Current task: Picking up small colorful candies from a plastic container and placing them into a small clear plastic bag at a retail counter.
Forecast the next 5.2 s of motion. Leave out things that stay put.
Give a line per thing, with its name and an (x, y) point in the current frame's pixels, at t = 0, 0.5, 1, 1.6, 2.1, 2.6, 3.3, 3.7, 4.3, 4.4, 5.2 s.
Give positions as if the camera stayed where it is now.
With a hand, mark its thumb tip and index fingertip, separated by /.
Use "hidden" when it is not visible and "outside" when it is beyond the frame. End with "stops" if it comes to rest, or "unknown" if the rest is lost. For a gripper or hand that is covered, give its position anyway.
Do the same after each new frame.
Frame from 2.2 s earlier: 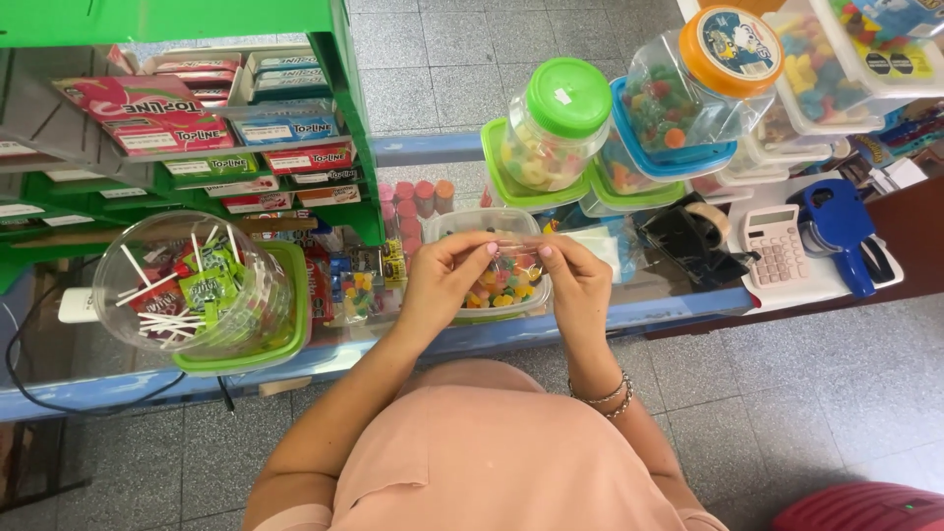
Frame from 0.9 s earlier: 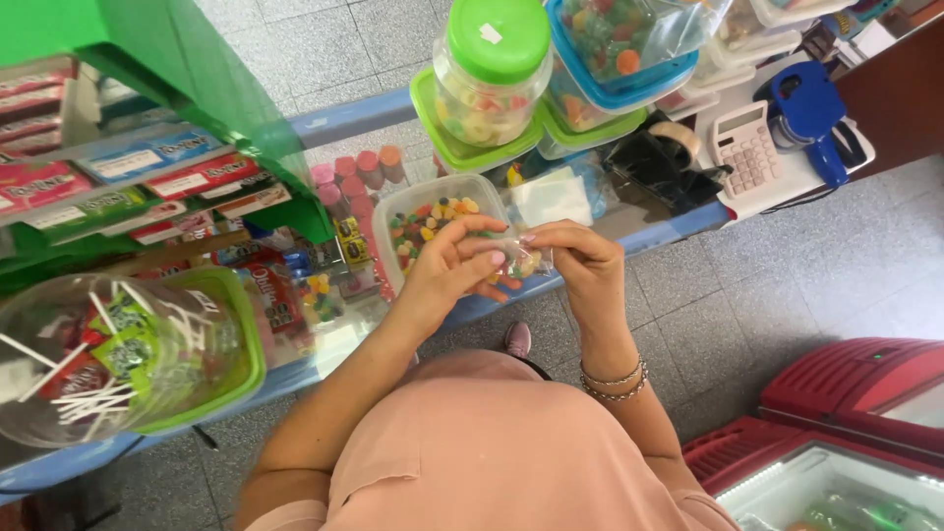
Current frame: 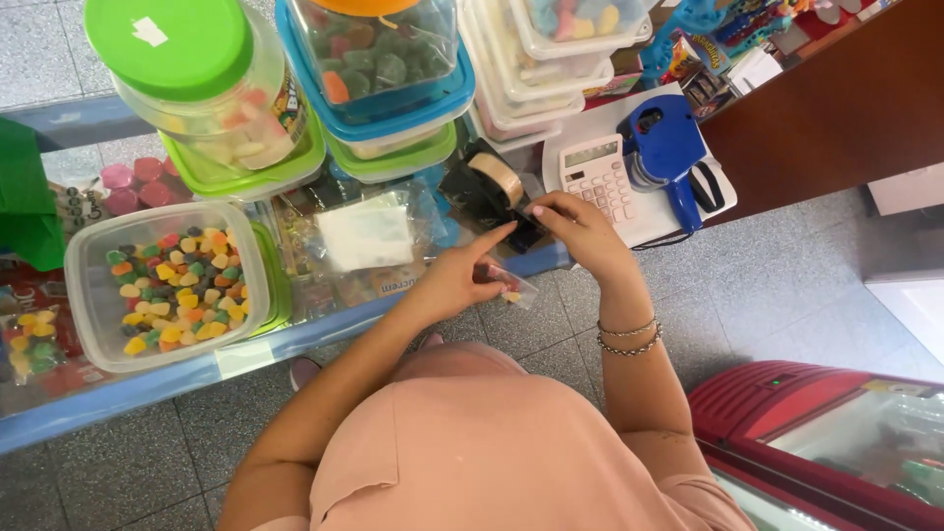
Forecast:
small clear plastic bag of colorful candies: (510, 286) (517, 286) (517, 289) (517, 289) (483, 274) (398, 267) (321, 274) (327, 267) (340, 291) (339, 298) (270, 337)
strip of clear adhesive tape: (525, 209) (537, 211) (537, 215) (536, 212) (560, 266) (425, 266) (360, 250) (343, 259) hidden hidden hidden
left hand: (502, 290)/(513, 227) (511, 294)/(520, 221) (506, 290)/(519, 222) (511, 293)/(520, 224) (475, 280)/(471, 233) (399, 276)/(392, 251) (349, 306)/(322, 257) (318, 273)/(313, 251) (335, 293)/(337, 271) (334, 295)/(339, 273) (272, 375)/(247, 315)
right hand: (535, 209)/(530, 207) (552, 222)/(559, 230) (543, 233)/(551, 235) (550, 228)/(557, 226) (571, 260)/(567, 258) (411, 290)/(443, 234) (343, 274)/(369, 232) (334, 278)/(356, 244) (329, 319)/(354, 245) (332, 325)/(353, 248) (301, 344)/(304, 306)

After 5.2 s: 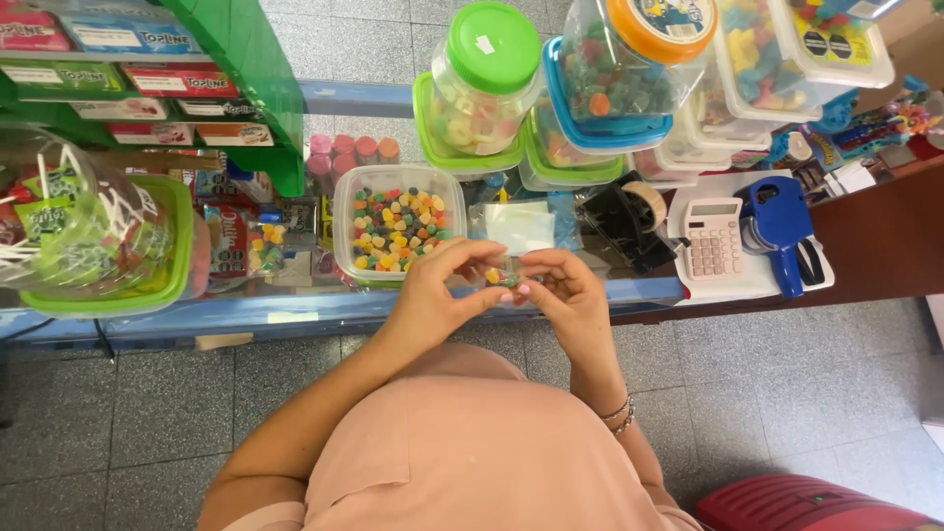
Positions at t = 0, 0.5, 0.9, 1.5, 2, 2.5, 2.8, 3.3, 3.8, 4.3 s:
small clear plastic bag of colorful candies: (500, 274) (428, 267) (296, 262) (307, 234) stops
small clear plastic bag: hidden hidden hidden hidden (534, 231) (527, 253) (518, 259) (504, 268) (498, 278) (494, 283)
left hand: (511, 298)/(504, 249) (451, 278)/(435, 237) (300, 256)/(276, 215) (335, 264)/(336, 249) (486, 303)/(496, 298) (516, 247)/(522, 240) (505, 251)/(509, 243) (490, 265)/(492, 255) (476, 268)/(479, 266) (484, 269)/(482, 260)
right hand: (513, 288)/(521, 260) (450, 273)/(452, 265) (456, 268)/(444, 254) (553, 247)/(563, 231) (545, 237)/(546, 228) (556, 252)/(556, 238) (549, 273)/(545, 256) (532, 267)/(536, 270) (524, 271)/(522, 276) (519, 270)/(518, 266)

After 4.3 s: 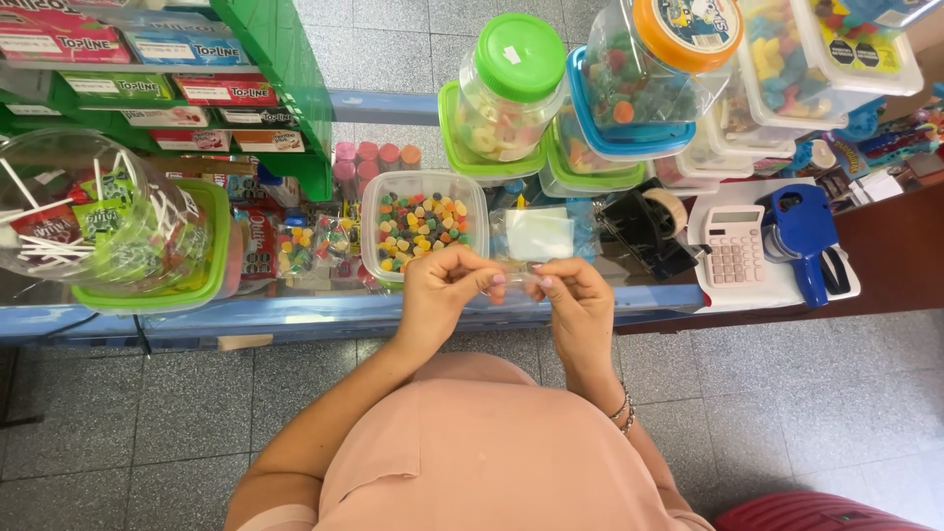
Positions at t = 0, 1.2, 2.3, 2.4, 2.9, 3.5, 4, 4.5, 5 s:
small clear plastic bag: (516, 286) (511, 281) (509, 275) (504, 275) (510, 276) (508, 276) (509, 280) (524, 265) (517, 251)
left hand: (507, 272)/(505, 264) (491, 280)/(493, 271) (489, 272)/(492, 265) (485, 267)/(491, 263) (482, 271)/(487, 265) (481, 272)/(484, 265) (486, 273)/(485, 268) (500, 264)/(505, 254) (494, 250)/(488, 232)
right hand: (540, 274)/(540, 271) (545, 275)/(541, 276) (534, 275)/(540, 256) (528, 275)/(530, 259) (539, 274)/(536, 271) (537, 273)/(527, 272) (536, 274)/(529, 275) (557, 245)/(549, 246) (552, 242)/(548, 244)

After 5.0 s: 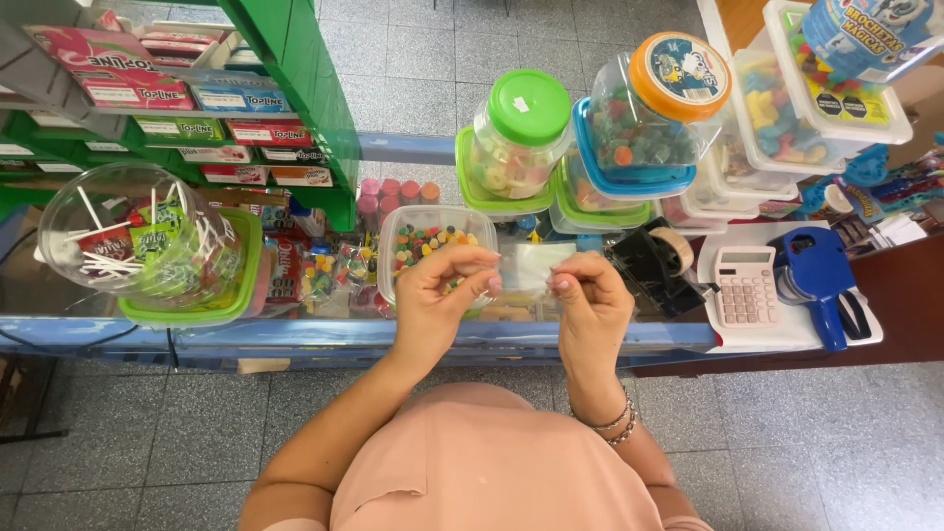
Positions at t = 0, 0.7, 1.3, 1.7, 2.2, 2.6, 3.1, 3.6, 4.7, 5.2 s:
small clear plastic bag: (525, 277) (526, 285) (524, 291) (525, 299) (518, 295) (521, 289) (507, 302) (507, 307) (517, 368) (525, 416)
left hand: (503, 275)/(498, 258) (508, 283)/(505, 275) (507, 280)/(508, 258) (510, 291)/(500, 276) (503, 283)/(496, 274) (507, 287)/(485, 282) (517, 309)/(503, 293) (505, 315)/(510, 297) (504, 331)/(499, 348) (478, 406)/(496, 427)
right hand: (558, 270)/(555, 272) (550, 283)/(544, 282) (551, 290)/(550, 284) (548, 294)/(552, 296) (545, 291)/(543, 291) (541, 287)/(563, 254) (521, 287)/(498, 295) (509, 304)/(514, 301) (555, 330)/(545, 350) (548, 361)/(545, 386)

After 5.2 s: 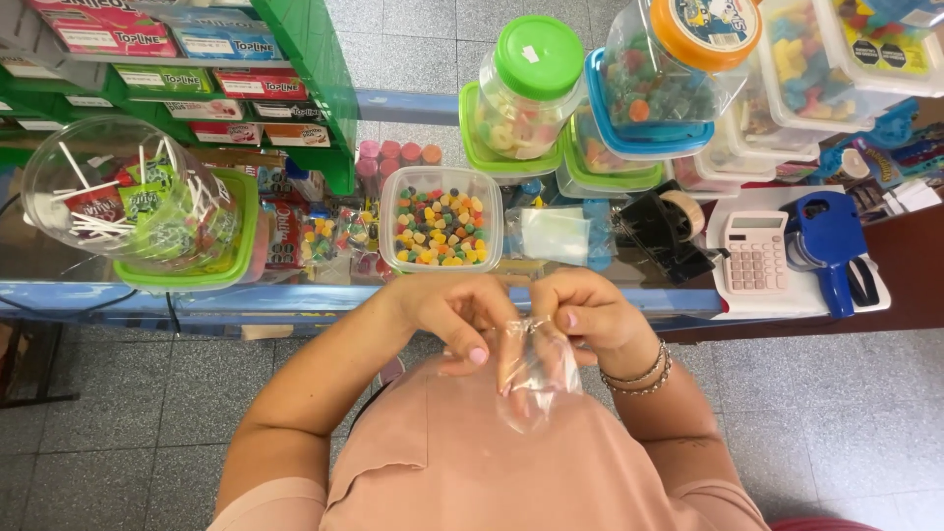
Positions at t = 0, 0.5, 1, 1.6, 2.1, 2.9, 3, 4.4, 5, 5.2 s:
small clear plastic bag: (534, 376) (514, 412) (501, 415) (457, 283) (421, 280) (348, 237) (353, 238) (333, 228) (350, 238) (333, 228)
left hand: (486, 366)/(504, 387) (492, 404)/(495, 423) (468, 420)/(486, 444) (466, 274)/(493, 171) (433, 316)/(459, 242) (367, 263)/(369, 217) (376, 260)/(377, 217) (353, 250)/(356, 203) (367, 263)/(381, 220) (353, 255)/(364, 208)
right hand: (558, 321)/(554, 346) (549, 431)/(532, 431) (532, 369)/(520, 381) (502, 286)/(493, 292) (430, 264)/(404, 247) (451, 214)/(446, 210) (450, 213)/(447, 208) (436, 218)/(431, 208) (409, 181)/(394, 161) (423, 209)/(419, 205)

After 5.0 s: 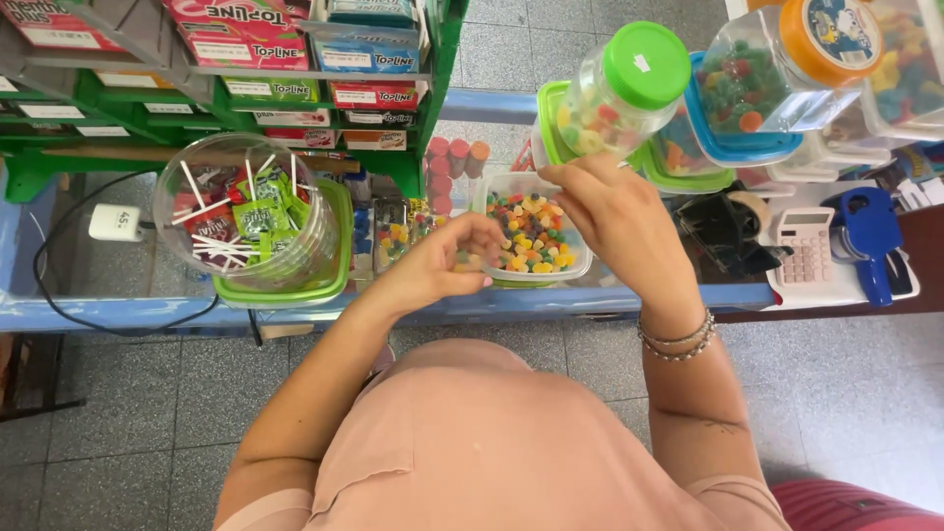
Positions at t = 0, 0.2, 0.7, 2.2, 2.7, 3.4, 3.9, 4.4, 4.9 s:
small clear plastic bag: (472, 257) (455, 247) (450, 254) (462, 250) stops
left hand: (490, 281)/(504, 238) (476, 273)/(486, 226) (471, 278)/(478, 233) (479, 275)/(493, 231) (482, 276)/(495, 234) (482, 278)/(500, 235) (476, 276)/(489, 233) (481, 281)/(494, 239) (483, 276)/(501, 232)
right hand: (551, 203)/(537, 183) (529, 222)/(525, 218) (524, 231)/(513, 220) (533, 226)/(527, 220) (544, 228)/(537, 223) (522, 197)/(512, 174) (518, 220)/(518, 212) (519, 217)/(519, 211) (540, 185)/(528, 172)

